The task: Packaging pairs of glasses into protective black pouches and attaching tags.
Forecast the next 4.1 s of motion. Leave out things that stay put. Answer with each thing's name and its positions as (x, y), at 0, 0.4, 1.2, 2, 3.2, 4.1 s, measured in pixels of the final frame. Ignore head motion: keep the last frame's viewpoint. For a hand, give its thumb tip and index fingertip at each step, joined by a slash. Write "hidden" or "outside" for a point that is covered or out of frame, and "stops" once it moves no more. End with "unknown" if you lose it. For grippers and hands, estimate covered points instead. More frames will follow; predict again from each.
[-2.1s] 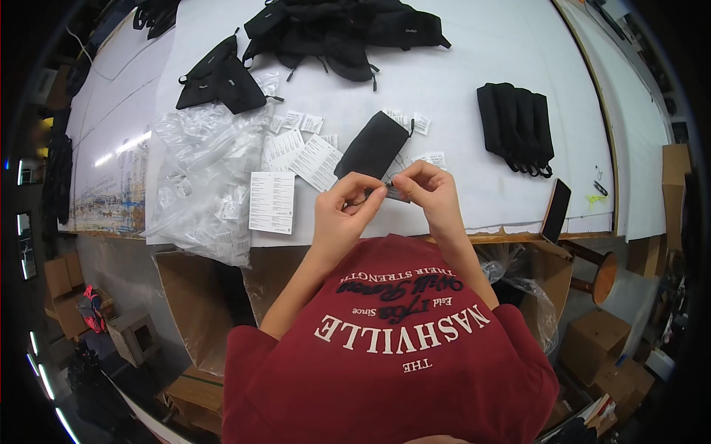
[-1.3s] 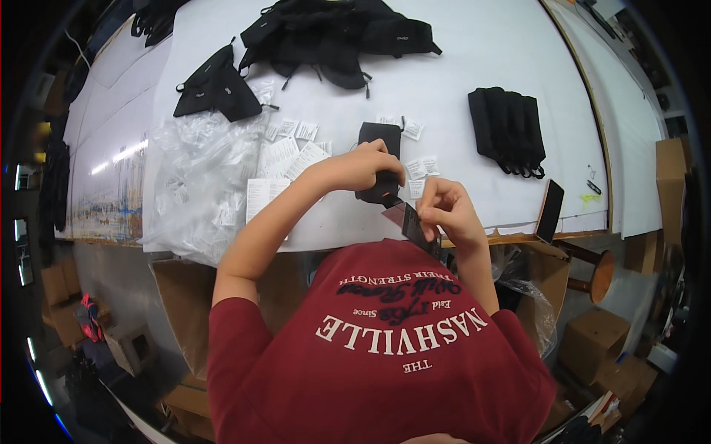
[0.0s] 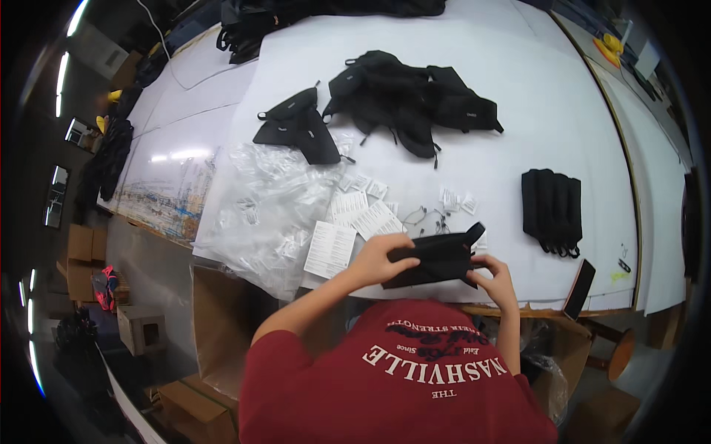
black zippered pouch: (433, 259) (424, 278) (437, 290) (450, 289) (458, 237) (462, 252)
black and white hang tag: (477, 263) (479, 266) (502, 243) hidden (460, 238) hidden
left hand: (417, 264)/(411, 252) (413, 281)/(407, 273) (411, 293)/(403, 283) (425, 290)/(428, 282) (417, 181)/(403, 155) (459, 264)/(458, 246)
right hand: (469, 277)/(469, 259) (473, 274)/(477, 262) (510, 234)/(497, 238) (444, 285)/(455, 283) (476, 257)/(476, 247) (495, 215)/(493, 206)

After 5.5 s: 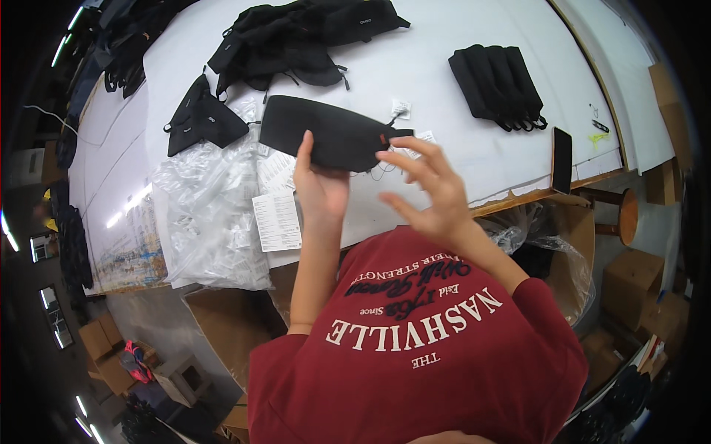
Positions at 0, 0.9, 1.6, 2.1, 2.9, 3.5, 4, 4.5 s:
black zippered pouch: (324, 133) (539, 57) (531, 76) stops
black and white hang tag: (278, 221) (278, 221) (266, 205) (281, 204) (297, 197) (307, 199) (334, 177) (346, 176)
thin black tag string: hidden hidden hidden (357, 160) (420, 122) (419, 125) (398, 149) (384, 154)
left hand: (308, 135)/(324, 123) (278, 192)/(256, 180) (263, 212)/(256, 215) (312, 198)/(280, 191) (325, 194)/(299, 187) (330, 197)/(306, 189) (361, 175)/(343, 157) (379, 178)/(364, 165)
right hand: (390, 189)/(387, 157) (555, 86)/(555, 86) (434, 131)/(435, 126) (352, 147)/(354, 142) (451, 119)/(453, 119) (454, 118)/(452, 114) (401, 132)/(403, 133) (398, 129)/(395, 136)

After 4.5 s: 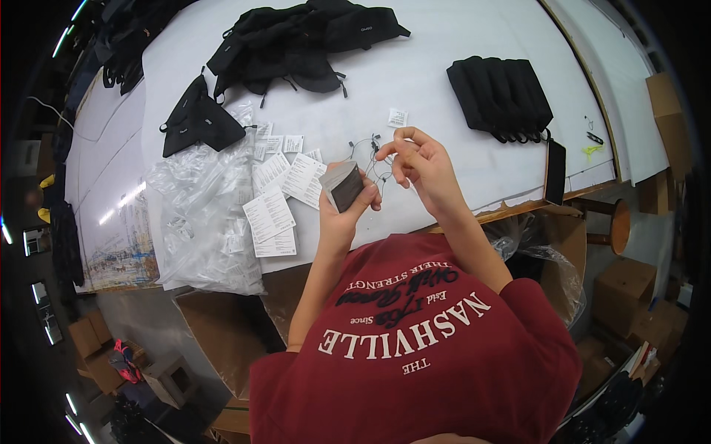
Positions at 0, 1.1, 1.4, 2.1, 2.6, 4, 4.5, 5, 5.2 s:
black zippered pouch: hidden hidden hidden hidden hidden hidden (354, 52) (371, 134) (369, 136)
black zippered pouch: (364, 28) (364, 28) (364, 28) (364, 28) (364, 28) (364, 28) (389, 46) (405, 52) (405, 52)
black and white hang tag: (343, 185) (350, 196) (357, 196) (347, 196) (349, 202) (362, 178) (397, 172) stops
thin black tag string: (381, 164) (385, 172) (376, 174) (367, 182) (364, 180) (375, 180) (413, 183) (391, 202) (373, 178)
left hand: (375, 188)/(360, 174) (376, 195)/(364, 185) (380, 196)/(368, 186) (359, 190)/(349, 180) (357, 196)/(359, 184) (308, 80)/(301, 73) (356, 98)/(350, 94) (368, 176)/(372, 168) (361, 170)/(360, 170)
right hand: (396, 140)/(392, 147) (393, 171)/(389, 183) (381, 171)/(376, 178) (376, 181)/(375, 184) (374, 183)/(377, 181) (372, 180)/(371, 183) (408, 172)/(406, 172) (383, 182)/(383, 178) (378, 185)/(378, 178)

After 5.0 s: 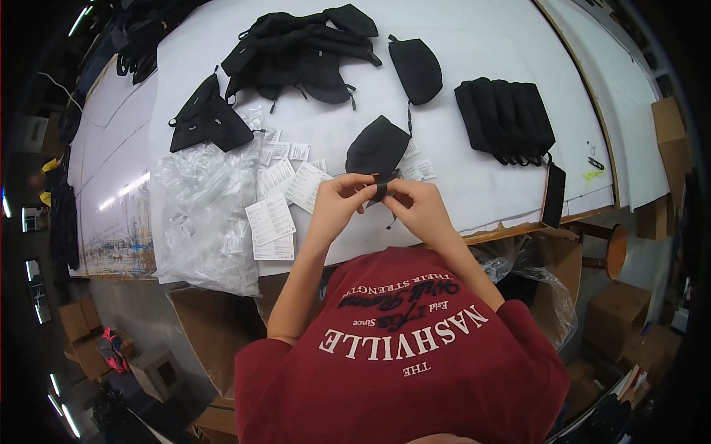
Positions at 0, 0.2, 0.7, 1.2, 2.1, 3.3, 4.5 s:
black zippered pouch: (377, 149) (375, 151) (372, 155) (374, 156) (373, 157) (387, 164) (373, 197)
black and white hang tag: (402, 186) (403, 186) (406, 185) (398, 208) (398, 202) (444, 176) (489, 143)
thin black tag string: (391, 216) (375, 192) (380, 194) (388, 195) (387, 196) (432, 178) (446, 164)
left hand: (371, 189)/(375, 182) (364, 184)/(364, 183) (368, 198)/(367, 193) (381, 200)/(378, 199) (382, 203)/(378, 199) (365, 162)/(369, 151) (348, 208)/(344, 196)
right hand: (385, 197)/(385, 193) (380, 199)/(380, 192) (403, 184)/(407, 182) (395, 190)/(396, 195) (395, 190)/(393, 195) (460, 175)/(459, 185) (494, 141)/(488, 143)

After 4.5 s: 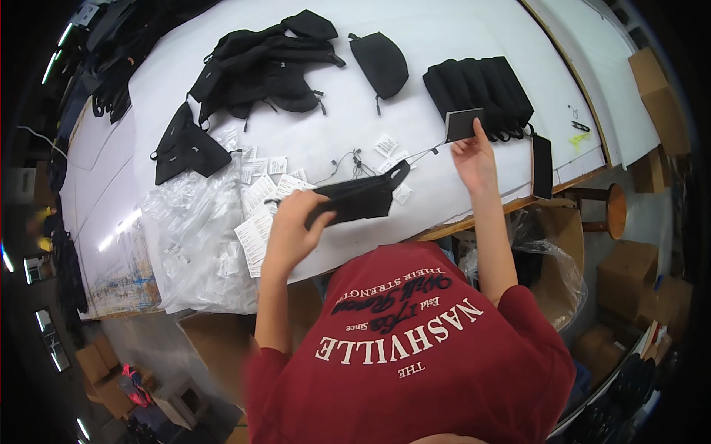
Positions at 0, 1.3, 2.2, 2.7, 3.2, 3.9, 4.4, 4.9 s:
black zippered pouch: (353, 200) (367, 232) (359, 190) (315, 175) (359, 200) (307, 172) (324, 167) (363, 172)
left hand: (331, 215)/(324, 204) (312, 174)/(311, 161) (349, 182)/(347, 177) (322, 182)/(319, 168) (362, 199)/(364, 189) (296, 166)/(311, 159) (319, 181)/(327, 163) (328, 178)/(322, 168)
right hand: (469, 121)/(463, 125) (397, 237)/(403, 227) (382, 194)/(385, 190) (361, 196)/(366, 189) (386, 145)/(385, 139) (363, 216)/(363, 208) (359, 189)/(355, 170) (404, 159)/(401, 153)

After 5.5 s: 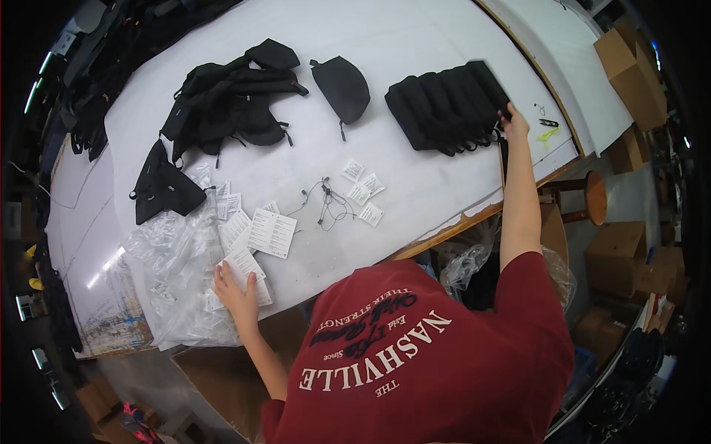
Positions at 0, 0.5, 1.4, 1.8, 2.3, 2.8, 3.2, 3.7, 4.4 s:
black zippered pouch: (491, 89) (477, 95) stops
black and white hang tag: (243, 268) (241, 269) (219, 278) (260, 271) (291, 262) (297, 241) (307, 251) (307, 255) (317, 263)
thin black tag string: hidden hidden (345, 188) (326, 216) (308, 224) (304, 217) (308, 220) (307, 225) (317, 227)
left hand: (251, 276)/(225, 263) (236, 268)/(209, 267) (208, 275)/(205, 276) (255, 254)/(242, 247) (299, 242)/(292, 234) (308, 238)/(300, 218) (313, 237)/(308, 225) (304, 242)/(309, 230) (306, 227)/(313, 227)
right hand: (506, 101)/(506, 103) (500, 101)/(511, 98) (365, 167)/(365, 167) (340, 189)/(338, 176) (306, 232)/(300, 217) (311, 218)/(307, 212) (314, 217)/(309, 216) (312, 219)/(318, 217) (320, 219)/(323, 221)

